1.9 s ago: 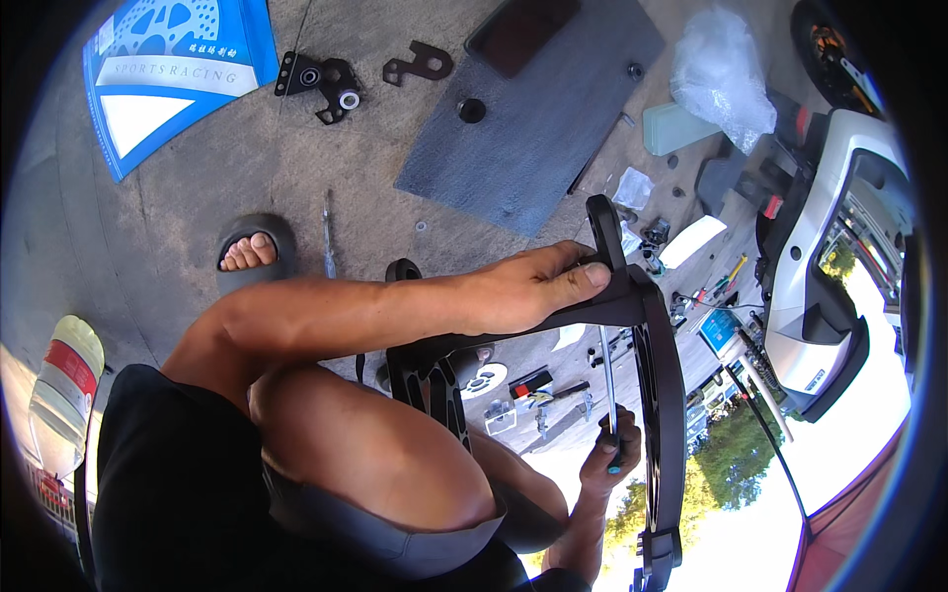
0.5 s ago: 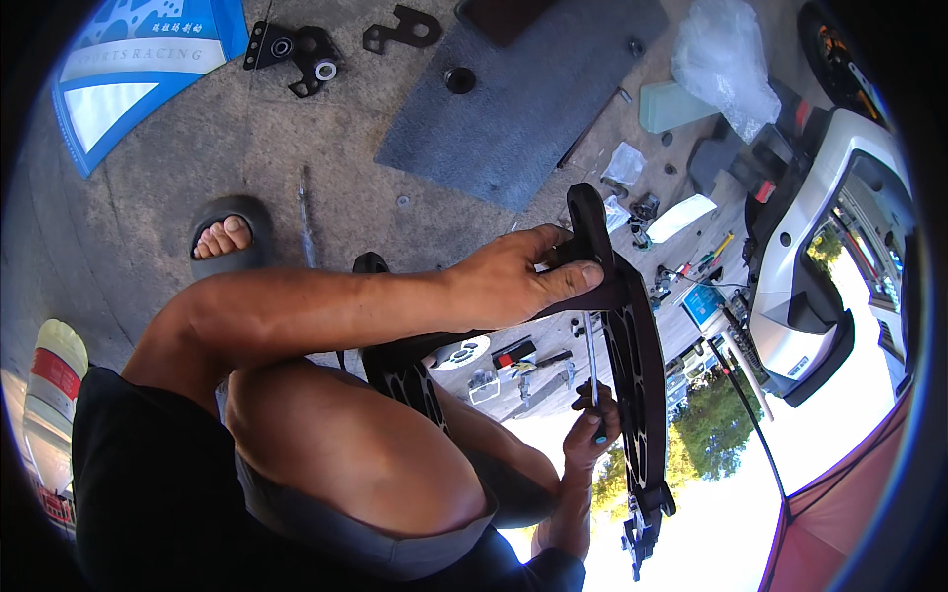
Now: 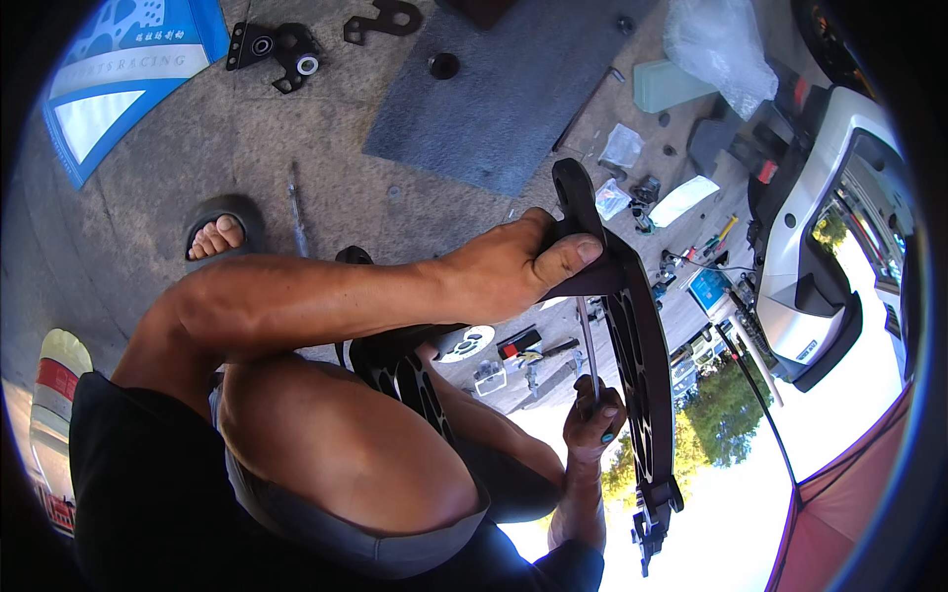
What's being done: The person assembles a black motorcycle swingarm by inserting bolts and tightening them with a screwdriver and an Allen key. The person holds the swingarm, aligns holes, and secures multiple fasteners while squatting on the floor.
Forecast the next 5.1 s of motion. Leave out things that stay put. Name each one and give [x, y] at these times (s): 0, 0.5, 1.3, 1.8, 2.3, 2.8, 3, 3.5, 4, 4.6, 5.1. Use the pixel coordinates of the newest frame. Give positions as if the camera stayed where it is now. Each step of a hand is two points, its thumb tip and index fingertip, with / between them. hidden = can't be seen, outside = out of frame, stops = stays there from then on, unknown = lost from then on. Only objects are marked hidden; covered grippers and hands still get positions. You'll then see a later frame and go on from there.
black motorcycle swingarm: [634, 323] [619, 318] [617, 317] [619, 312] [623, 307] [627, 305] [622, 301] [628, 297] [649, 313] [653, 315] [637, 308]
long screwdriver with teal and black handle: [592, 367] [580, 357] [575, 355] [578, 354] [589, 353] [593, 349] [597, 344] [605, 337] [609, 354] [589, 342] [572, 329]
left hand: [596, 248]/[543, 253] [580, 245]/[532, 245] [569, 234]/[526, 233] [564, 230]/[541, 234] [576, 238]/[540, 235] [571, 226]/[546, 230] [573, 221]/[543, 233] [580, 209]/[559, 219] [596, 222]/[579, 228] [580, 198]/[577, 215] [637, 230]/[567, 236]
right hand: [582, 387]/[582, 396] [568, 384]/[564, 387] [563, 389]/[599, 382] [592, 395]/[566, 394] [585, 382]/[572, 381] [585, 379]/[571, 381] [585, 374]/[572, 379] [584, 369]/[572, 373] [605, 386]/[579, 390] [621, 385]/[587, 382] [612, 371]/[581, 365]

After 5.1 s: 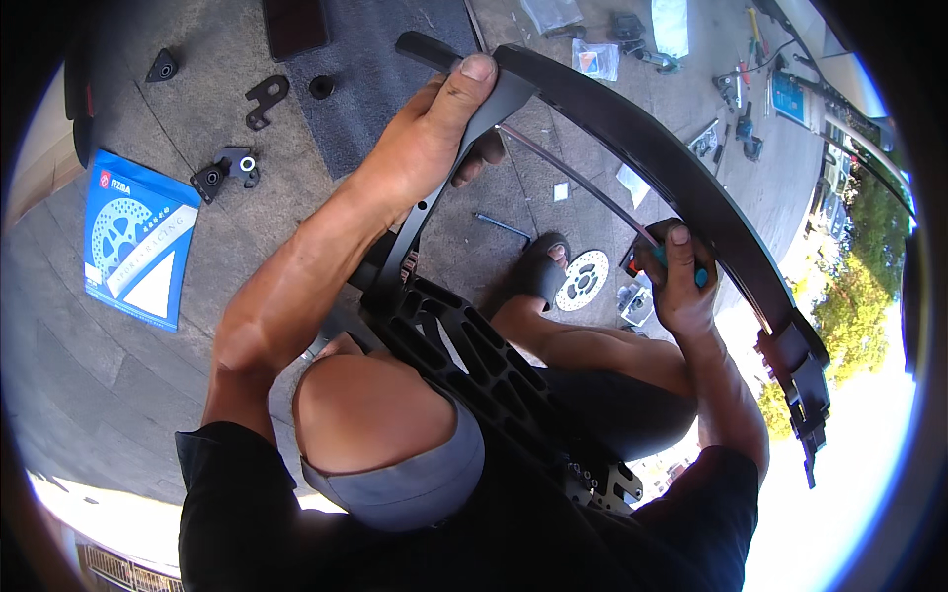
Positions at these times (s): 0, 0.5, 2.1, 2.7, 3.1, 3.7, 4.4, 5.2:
black motorcycle swingarm: [615, 126] [582, 137] [553, 154] [529, 140] [526, 143] [522, 145] [529, 143] [531, 154]
long screwdriver with teal and black handle: [607, 201] [571, 199] [557, 209] [555, 207] [558, 213] [548, 209] [542, 214] [542, 225]
left hand: [483, 54]/[498, 116] [436, 79]/[480, 139] [436, 137]/[469, 160] [437, 133]/[466, 158] [436, 131]/[466, 165] [404, 252]/[392, 255] [400, 246]/[397, 238] [434, 129]/[460, 179]
right hand: [678, 222]/[649, 236] [631, 225]/[615, 240] [602, 237]/[593, 240] [598, 235]/[589, 239] [597, 245]/[594, 244] [593, 237]/[586, 235] [585, 248]/[577, 239] [583, 258]/[575, 240]

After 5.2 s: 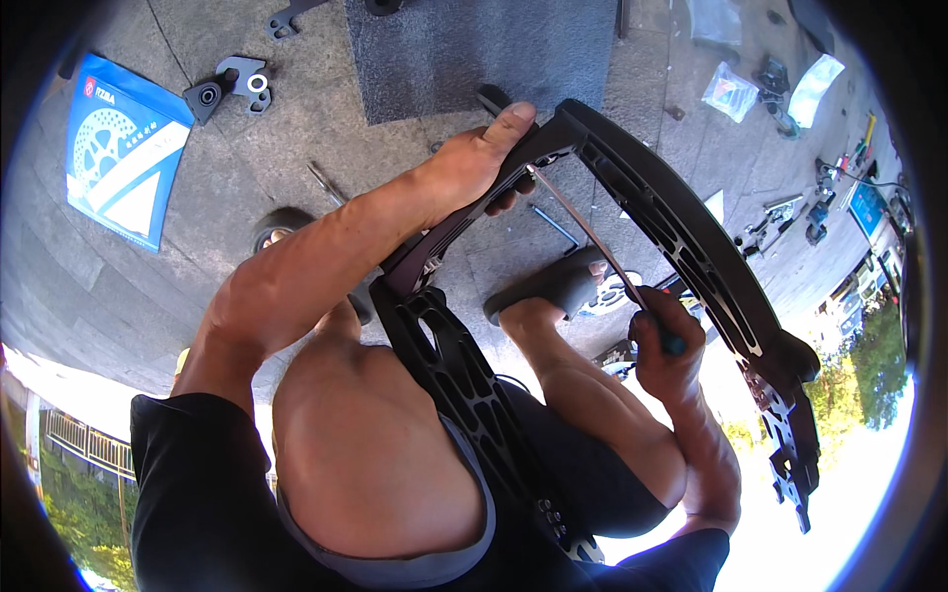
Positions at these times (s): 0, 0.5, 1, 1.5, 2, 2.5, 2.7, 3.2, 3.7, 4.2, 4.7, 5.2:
black motorcycle swingarm: [634, 178] [637, 169] [641, 177] [642, 191] [645, 193] [652, 195] [653, 196] [654, 201] [663, 215] [659, 213] [649, 199] [649, 196]
long screwdriver with teal and black handle: [609, 258] [609, 252] [609, 259] [616, 274] [628, 256] [630, 268] [632, 265] [632, 272] [644, 273] [638, 271] [632, 266] [635, 262]
left hand: [527, 99]/[533, 166] [514, 86]/[520, 163] [523, 100]/[522, 170] [524, 116]/[526, 180] [507, 109]/[536, 167] [519, 109]/[541, 158] [524, 117]/[539, 157] [520, 138]/[543, 166] [533, 137]/[553, 159] [511, 139]/[545, 178] [500, 138]/[537, 166] [515, 131]/[535, 165]
right hand: [638, 315]/[637, 290] [642, 314]/[640, 289] [643, 321]/[641, 292] [672, 324]/[629, 307] [676, 308]/[650, 299] [654, 339]/[642, 307] [658, 335]/[644, 303] [658, 344]/[642, 310] [668, 347]/[654, 308] [668, 341]/[652, 309] [659, 340]/[649, 303] [662, 335]/[649, 298]

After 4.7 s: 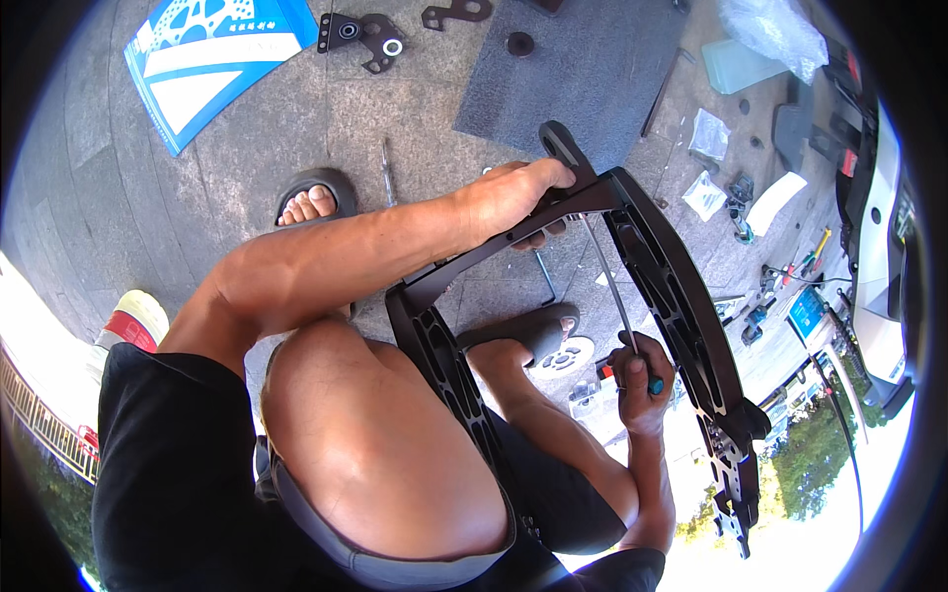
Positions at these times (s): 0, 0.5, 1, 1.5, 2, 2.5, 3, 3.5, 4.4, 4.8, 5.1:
black motorcycle swingarm: [652, 241] [653, 239] [648, 239] [645, 243] [644, 241] [644, 239] [642, 240] [627, 246] [630, 222] stops
long screwdriver with teal and black handle: [618, 302] [621, 299] [612, 302] [610, 304] [613, 301] [607, 308] [591, 319] [557, 323] [540, 324] [514, 335] [507, 353]
left hand: [566, 173]/[573, 206] [579, 171]/[574, 203] [568, 170]/[568, 198] [567, 172]/[563, 202] [552, 156]/[562, 194] [559, 158]/[559, 197] [559, 166]/[559, 196] [560, 187]/[547, 217] [541, 227]/[495, 221] [480, 242]/[439, 241] [485, 247]/[438, 240]
right hand: [635, 360]/[625, 336] [638, 356]/[625, 332] [626, 360]/[620, 337] [626, 361]/[616, 337] [627, 361]/[617, 334] [622, 367]/[617, 346] [609, 376]/[606, 347] [589, 376]/[581, 348] [585, 374]/[575, 336] [552, 401]/[541, 358] [538, 434]/[524, 387]

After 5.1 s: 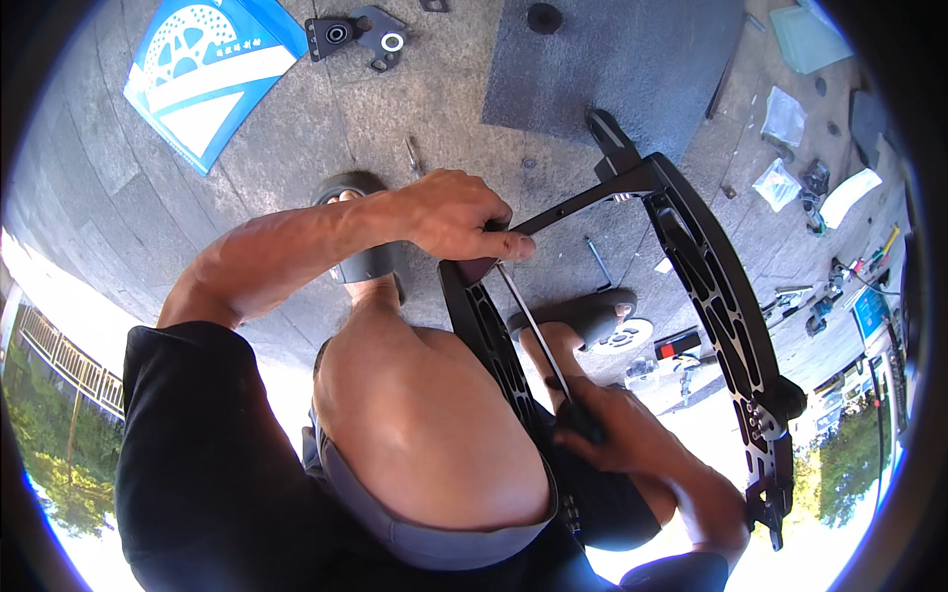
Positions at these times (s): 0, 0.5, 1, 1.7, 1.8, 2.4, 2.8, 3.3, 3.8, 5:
black motorcycle swingarm: [689, 228] [689, 229] [689, 229] [691, 232] [691, 232] [692, 232] [693, 233] [689, 234] [690, 233] [718, 218]
long screwdriver with teal and black handle: [548, 355] [548, 353] [570, 347] [563, 358] [563, 358] [560, 342] [544, 344] [542, 341] [547, 343] [560, 342]
left hand: [524, 254]/[479, 238] [520, 254]/[479, 239] [523, 244]/[475, 237] [516, 244]/[474, 231] [516, 244]/[474, 230] [519, 209]/[471, 224] [519, 219]/[474, 224] [526, 218]/[471, 228] [530, 224]/[473, 226] [558, 240]/[537, 233]
right hand: [568, 439]/[561, 391] [581, 442]/[578, 384] [614, 433]/[607, 381] [616, 457]/[595, 430] [615, 458]/[594, 429] [604, 425]/[587, 398] [595, 422]/[581, 392] [584, 426]/[564, 407] [579, 437]/[569, 414] [598, 407]/[601, 372]

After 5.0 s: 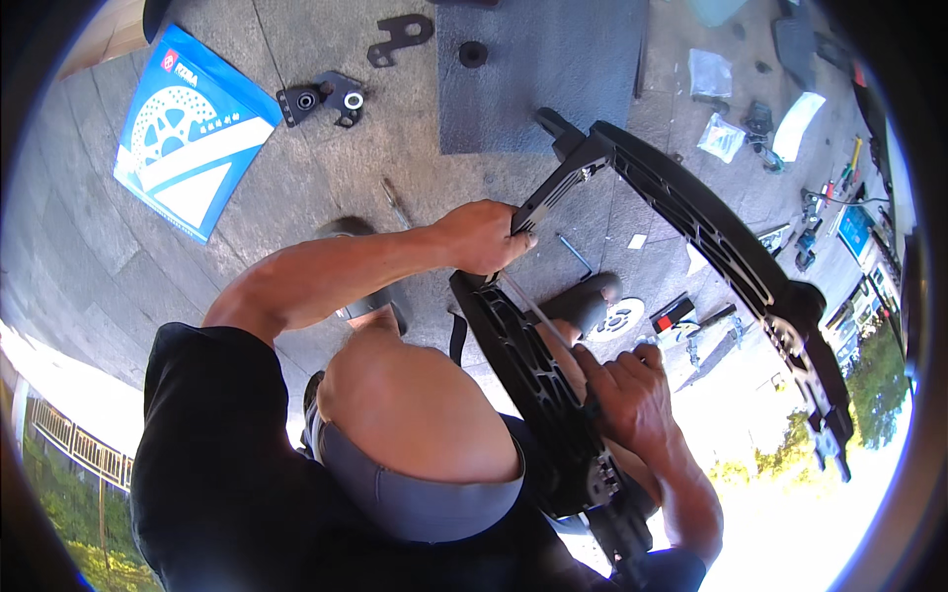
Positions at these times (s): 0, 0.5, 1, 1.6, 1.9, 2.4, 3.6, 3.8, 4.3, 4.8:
black motorcycle swingarm: [667, 184] [708, 137] [709, 113] [705, 118] [703, 107] [701, 106] [704, 86] [706, 87] stops
long screwdriver with teal and black handle: [551, 329] [600, 292] [599, 285] [604, 297] [623, 295] [617, 283] [661, 274] [656, 279] [638, 279] [626, 288]
left hand: [529, 240]/[510, 240] [563, 198]/[532, 203] [571, 174]/[529, 188] [568, 184]/[526, 194] [573, 187]/[537, 190] [572, 185]/[540, 192] [582, 185]/[556, 193] [581, 177]/[557, 189] [586, 177]/[559, 191] [582, 175]/[549, 186]
right hand: [600, 379]/[592, 345] [627, 339]/[626, 303] [627, 344]/[621, 302] [641, 343]/[630, 310] [660, 329]/[649, 307] [659, 320]/[640, 297] [705, 340]/[694, 303] [713, 331]/[693, 301] [693, 325]/[674, 301] [671, 342]/[655, 310]

